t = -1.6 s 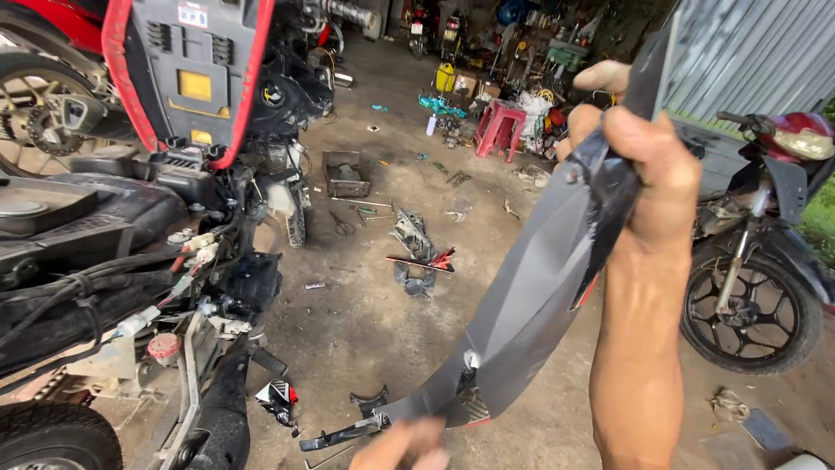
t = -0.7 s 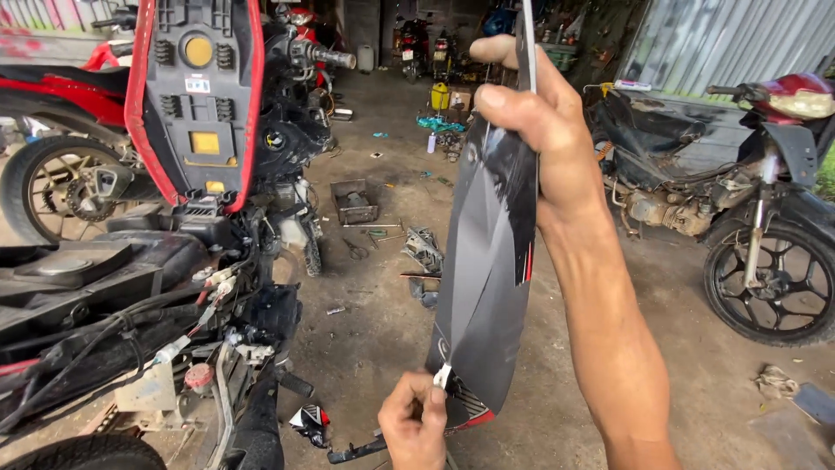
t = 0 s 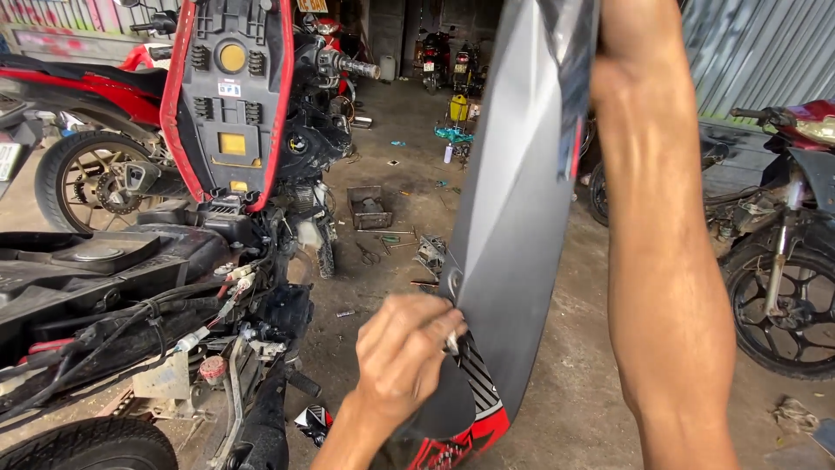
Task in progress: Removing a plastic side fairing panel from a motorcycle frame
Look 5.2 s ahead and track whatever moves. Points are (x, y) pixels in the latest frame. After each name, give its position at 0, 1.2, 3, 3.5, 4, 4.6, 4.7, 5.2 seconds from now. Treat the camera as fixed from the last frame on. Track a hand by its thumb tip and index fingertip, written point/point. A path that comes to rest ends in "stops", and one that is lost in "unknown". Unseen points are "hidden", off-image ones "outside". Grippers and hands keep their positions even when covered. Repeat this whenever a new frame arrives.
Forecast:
grey plastic side fairing panel: (502, 268) (407, 272) (436, 331) (436, 343) (413, 373) (428, 374) (427, 375) (429, 362)
red and black decal with white backing: (472, 407) (407, 368) (402, 441) (428, 422) (419, 464) outside outside outside
left hand: (460, 321)/(452, 319) (371, 289)/(378, 284) outside/(334, 450) (453, 408)/(422, 438) outside outside outside (392, 430)/(363, 460)
right hand: outside (406, 152)/(423, 147) (437, 182)/(459, 178) (436, 211)/(466, 199) (394, 287)/(420, 274) (410, 292)/(424, 282) (410, 292)/(424, 283) (418, 286)/(446, 275)

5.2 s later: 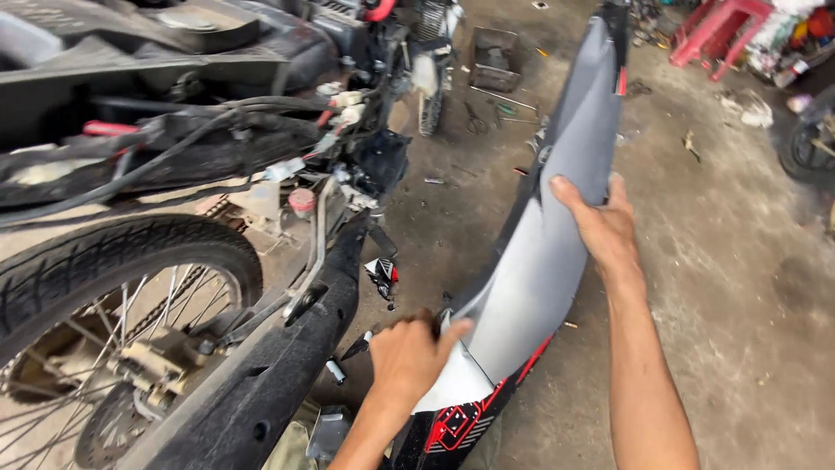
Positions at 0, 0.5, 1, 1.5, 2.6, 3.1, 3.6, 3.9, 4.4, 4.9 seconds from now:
grey plastic side fairing panel: (528, 274) (532, 292) (500, 317) (514, 324) (519, 338) (588, 305) (583, 297) (601, 303) (600, 307) (594, 316)
red and black decal with white backing: (457, 389) (465, 354) (472, 324) (495, 361) hidden hidden hidden hidden hidden hidden
left hand: (462, 324)/(422, 335) (507, 328)/(494, 335) (486, 334)/(482, 345) (505, 331)/(506, 336) unknown
right hand: (555, 182)/(590, 177) (469, 264)/(495, 257) (479, 267)/(500, 275) (477, 269)/(502, 278) (480, 275)/(515, 299) (488, 315)/(513, 325) (457, 331)/(503, 348) (466, 338)/(511, 351) (470, 335)/(515, 343) (454, 344)/(503, 354)

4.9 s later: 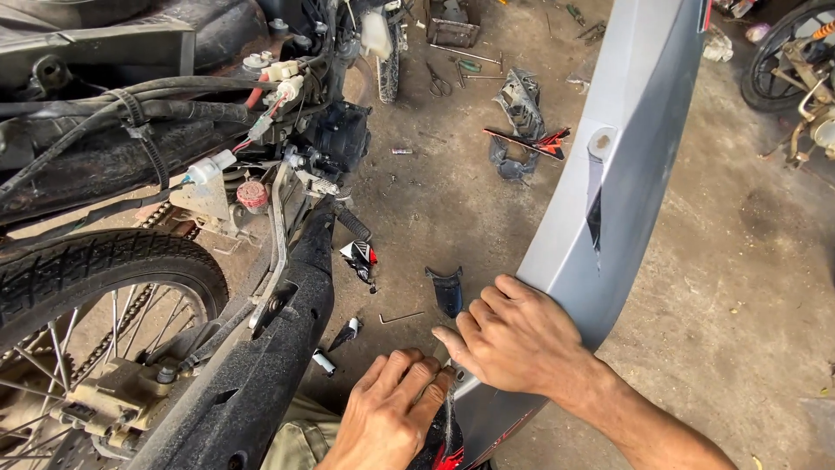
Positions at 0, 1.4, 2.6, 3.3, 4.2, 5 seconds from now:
grey plastic side fairing panel: (574, 287) (544, 279) (521, 278) (529, 282) (500, 278) (492, 284)
left hand: (439, 386)/(445, 374) (422, 386)/(432, 370) (452, 415)/(425, 419) (440, 353)/(435, 355) (420, 370)/(418, 377) (411, 368)/(423, 365)
right hand: (433, 333)/(485, 337) (412, 333)/(471, 329) (437, 274)/(479, 281) (429, 288)/(476, 293) (408, 286)/(459, 286) (414, 262)/(462, 268)

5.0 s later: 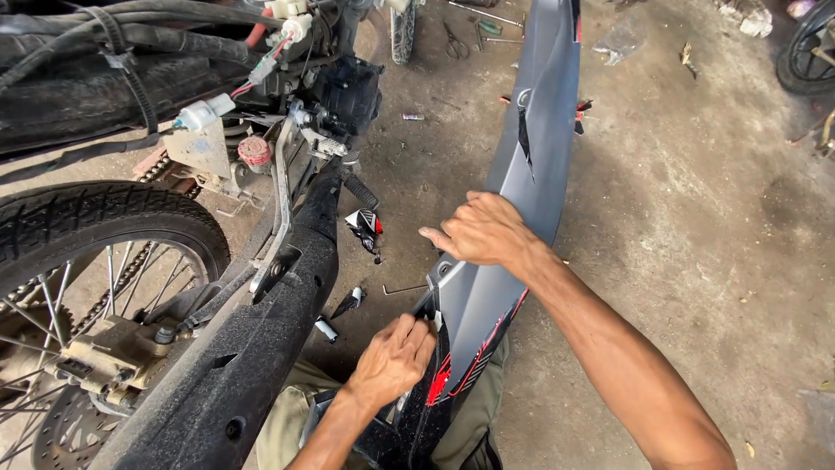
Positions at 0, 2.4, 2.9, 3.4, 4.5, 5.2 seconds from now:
grey plastic side fairing panel: (502, 261) (558, 291) (631, 348) (596, 363) (469, 409) (467, 407)
right hand: (422, 234)/(472, 243) (546, 230)/(594, 255) (604, 274)/(650, 318) (634, 306)/(613, 331) (496, 367)/(503, 379) (495, 368)/(505, 385)

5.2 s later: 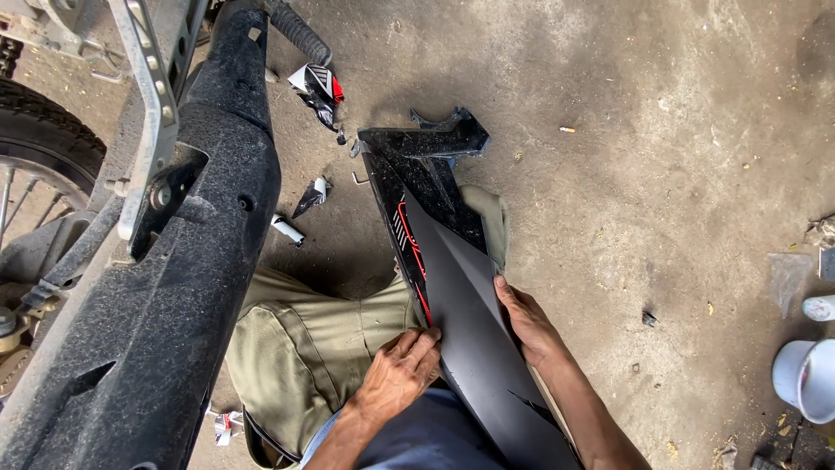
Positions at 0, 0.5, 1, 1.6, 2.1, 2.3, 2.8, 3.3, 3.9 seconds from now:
left hand: (434, 356)/(432, 352) (439, 359)/(437, 338) (420, 321)/(416, 321) (437, 359)/(443, 335) (427, 346)/(436, 336) (416, 354)/(434, 334) (427, 347)/(435, 334) (432, 346)/(436, 334) (425, 343)/(433, 336)
right hand: (498, 278)/(502, 284) (500, 279)/(496, 280) (478, 299)/(486, 302) (478, 306)/(481, 294) (478, 306)/(481, 294) (475, 306)/(484, 305) stops

